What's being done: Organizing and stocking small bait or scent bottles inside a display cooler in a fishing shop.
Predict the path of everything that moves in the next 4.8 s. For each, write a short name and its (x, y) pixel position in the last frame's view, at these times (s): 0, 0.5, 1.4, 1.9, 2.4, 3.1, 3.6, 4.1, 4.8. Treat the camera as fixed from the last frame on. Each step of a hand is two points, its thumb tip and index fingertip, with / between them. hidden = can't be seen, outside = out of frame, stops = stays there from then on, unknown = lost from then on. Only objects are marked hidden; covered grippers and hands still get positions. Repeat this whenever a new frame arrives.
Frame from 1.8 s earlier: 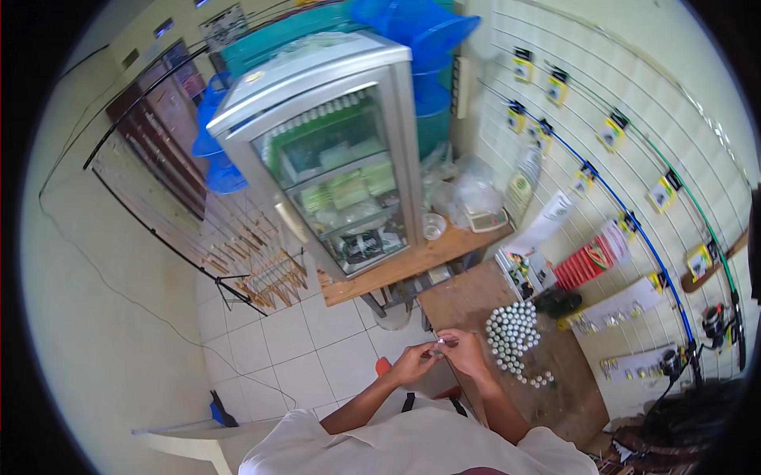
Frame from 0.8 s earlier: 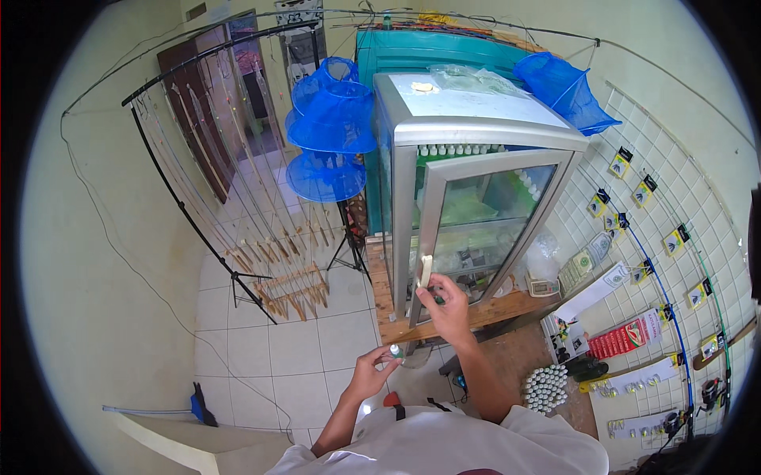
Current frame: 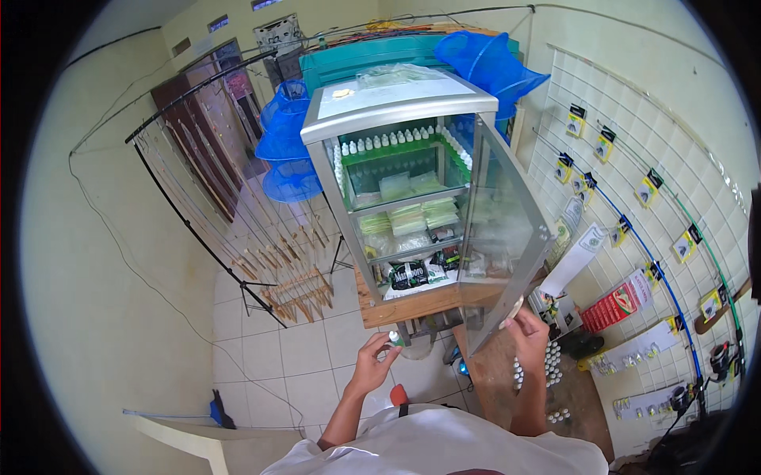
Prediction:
glass cooler door with silver frame: (502, 232) (515, 223) stops
small green bottle with white cap: (395, 340) (415, 358) (415, 285) (432, 179) hidden hidden hidden hidden hidden
left hand: (398, 350)/(399, 338) (418, 368)/(417, 354) (399, 307)/(390, 293) (359, 247)/(340, 225) (359, 242)/(347, 227) (360, 246)/(348, 228) (360, 244)/(348, 228) (358, 245)/(347, 226) (353, 248)/(342, 230)
right hand: (505, 323)/(505, 310) (517, 341)/(516, 333) (417, 290)/(422, 280) (432, 181)/(438, 176) (451, 136)/(451, 116) (446, 131)/(446, 112) (441, 128)/(441, 110) (437, 127)/(436, 109) (435, 162)/(436, 155)

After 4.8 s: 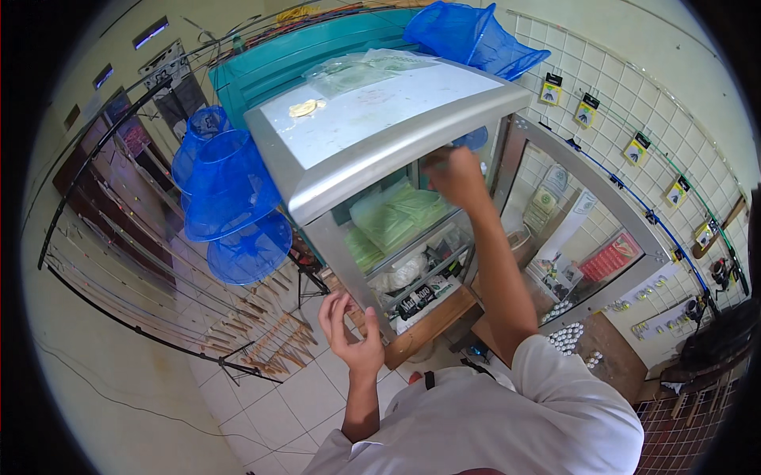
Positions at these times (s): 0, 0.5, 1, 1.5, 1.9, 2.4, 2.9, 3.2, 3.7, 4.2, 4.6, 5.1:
glass cooler door with silver frame: (568, 228) (568, 228) (568, 228) (536, 245) (495, 243) (441, 238) (431, 232) (416, 240) stops
left hand: (367, 311)/(346, 297) (445, 351)/(417, 333) (527, 358)/(518, 332) (543, 359)/(537, 337) (501, 367)/(493, 350) (425, 347)/(410, 330) (415, 342)/(391, 319) (426, 367)/(416, 348) (483, 371)/(482, 352) (556, 374)/(554, 361) (570, 364)/(569, 355) (561, 367)/(564, 347)
right hand: (425, 170)/(421, 161) (456, 344)/(451, 341) (577, 322)/(571, 307) (549, 329)/(541, 309) (507, 345)/(494, 333) (431, 340)/(416, 321) (426, 343)/(414, 318) (456, 370)/(446, 355) (498, 383)/(489, 372) (573, 376)/(566, 367) (591, 374)/(589, 368) (566, 360)/(562, 354)

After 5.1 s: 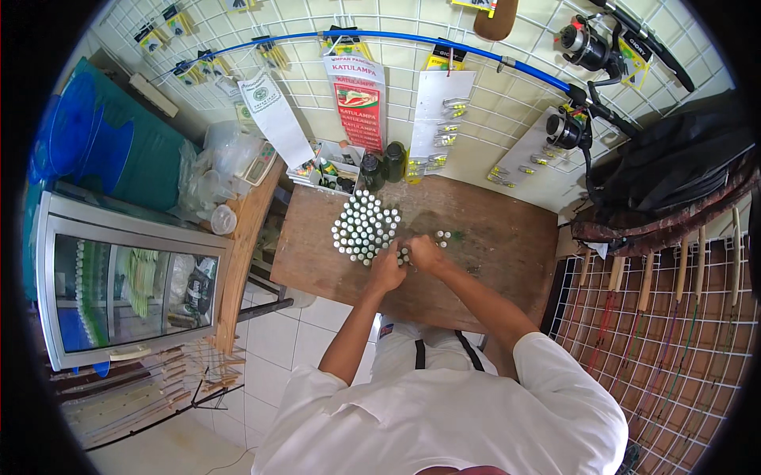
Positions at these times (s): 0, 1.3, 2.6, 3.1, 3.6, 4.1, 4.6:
glass cooler door with silver frame: (133, 291) (133, 291) (127, 276) (132, 281) (170, 213) (186, 182) (180, 179)
small green bottle with white cap: hidden (376, 269) (231, 385) (193, 383) (149, 331) (100, 229) (108, 205)
left hand: (405, 265)/(398, 240) (378, 279)/(372, 265) (239, 384)/(229, 381) (199, 383)/(190, 379) (156, 333)/(145, 327) (105, 235)/(100, 233) (113, 207)/(109, 208)
right hand: (411, 253)/(403, 247) (379, 272)/(376, 262) (153, 338)/(147, 322) (174, 349)/(174, 339) (242, 292)/(236, 283) (260, 240)/(258, 234) (252, 240)/(255, 232)

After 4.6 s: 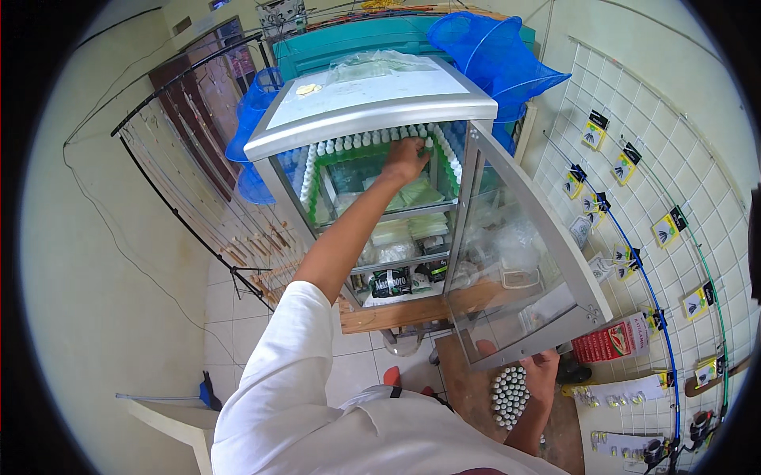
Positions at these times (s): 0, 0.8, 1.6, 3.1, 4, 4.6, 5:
glass cooler door with silver frame: (521, 252) (521, 252) (519, 249) (512, 255) (421, 243) (390, 219) (389, 222)
left hand: (430, 156)/(423, 150) (428, 150)/(422, 153) (425, 150)/(422, 153) (420, 203)/(421, 198) (359, 336)/(363, 324) (350, 319)/(350, 301) (377, 364)/(383, 356)
right hand: (520, 355)/(521, 349) (519, 358)/(521, 351) (518, 356)/(520, 350) (511, 363)/(514, 360) (380, 344)/(382, 319) (359, 338)/(364, 303) (422, 402)/(427, 387)

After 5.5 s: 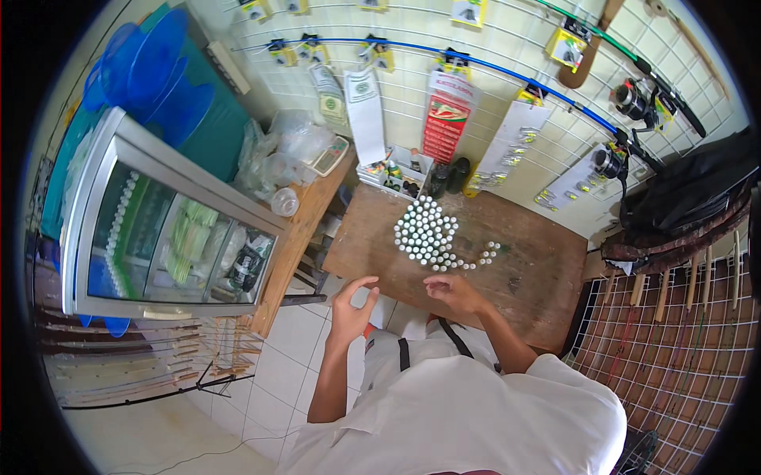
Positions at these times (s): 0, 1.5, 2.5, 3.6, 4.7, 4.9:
glass cooler door with silver frame: (178, 237) (178, 237) (178, 237) (247, 193) (277, 155) (277, 155)
small green bottle with white cap: hidden (449, 228) (246, 344) (169, 270) (162, 156) (161, 156)
left hand: (375, 291)/(372, 279) (443, 255)/(428, 233) (256, 346)/(243, 339) (175, 279)/(166, 266) (173, 163)/(166, 160) (173, 162)/(166, 159)
right hand: (430, 294)/(424, 283) (452, 231)/(450, 224) (232, 312)/(217, 290) (302, 300)/(294, 285) (382, 257)/(363, 219) (381, 257)/(363, 219)

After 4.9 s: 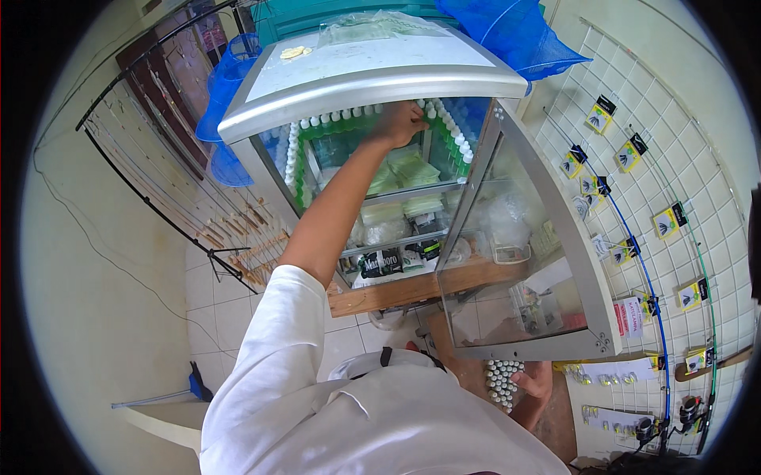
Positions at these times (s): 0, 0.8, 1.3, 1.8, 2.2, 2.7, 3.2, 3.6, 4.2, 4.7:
glass cooler door with silver frame: (528, 247) (528, 247) (483, 252) (407, 210) (389, 197) (378, 205) stops
left hand: (427, 129)/(421, 117) (429, 124)/(421, 115) (379, 292)/(382, 286) (345, 294)/(349, 288) (338, 295)/(340, 288) (354, 364)/(357, 359) (428, 381)/(435, 370) (477, 405)/(482, 397) (492, 386)/(496, 380) (490, 392)/(493, 389)
right hand: (509, 381)/(519, 343) (509, 378)/(517, 345) (469, 366)/(466, 329) (359, 315)/(363, 280) (345, 307)/(359, 266) (402, 388)/(407, 375) (462, 404)/(463, 392) (503, 411)/(504, 403) (498, 396)/(500, 391) (495, 394)/(498, 391)

